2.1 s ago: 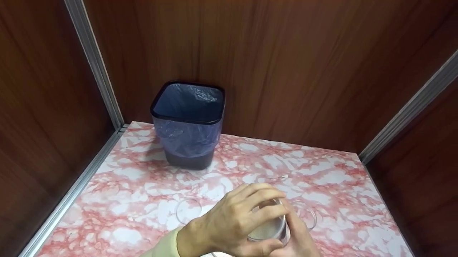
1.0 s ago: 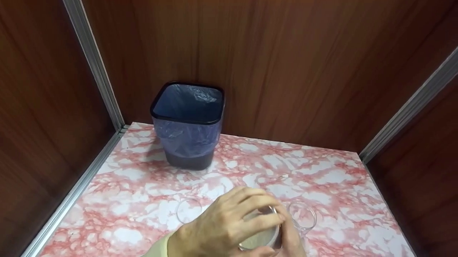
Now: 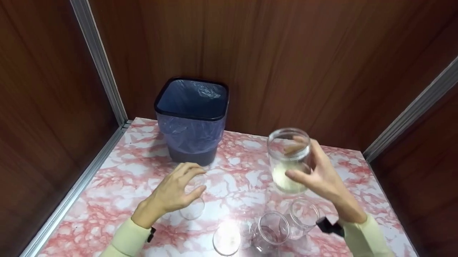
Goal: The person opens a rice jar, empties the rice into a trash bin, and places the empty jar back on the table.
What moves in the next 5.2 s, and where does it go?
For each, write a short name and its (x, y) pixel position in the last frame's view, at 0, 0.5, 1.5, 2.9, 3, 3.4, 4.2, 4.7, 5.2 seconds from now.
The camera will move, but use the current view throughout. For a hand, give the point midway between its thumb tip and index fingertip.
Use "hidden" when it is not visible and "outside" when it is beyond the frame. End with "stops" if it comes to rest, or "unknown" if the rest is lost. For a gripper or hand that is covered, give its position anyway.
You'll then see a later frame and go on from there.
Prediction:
clear rice jar: (289, 161) (283, 126) (254, 109) (237, 97) (236, 97) (235, 97) (230, 96) stops
clear round jar lid: (190, 181) (171, 186) (161, 193) hidden hidden hidden hidden hidden hidden
left hand: (209, 178) (189, 183) (175, 190) stops
right hand: (292, 154) (286, 119) (253, 103) (236, 95) (234, 95) (234, 94) (231, 94) stops

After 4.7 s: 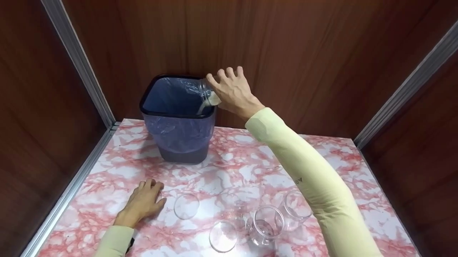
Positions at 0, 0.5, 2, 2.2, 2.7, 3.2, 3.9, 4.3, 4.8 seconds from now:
clear rice jar: (216, 91) (216, 89) (210, 86) (208, 87) (205, 88) (207, 84) (206, 89) (205, 90) (209, 86)
right hand: (219, 88) (218, 86) (205, 84) (198, 91) (195, 93) (197, 86) (197, 92) (195, 96) (210, 81)

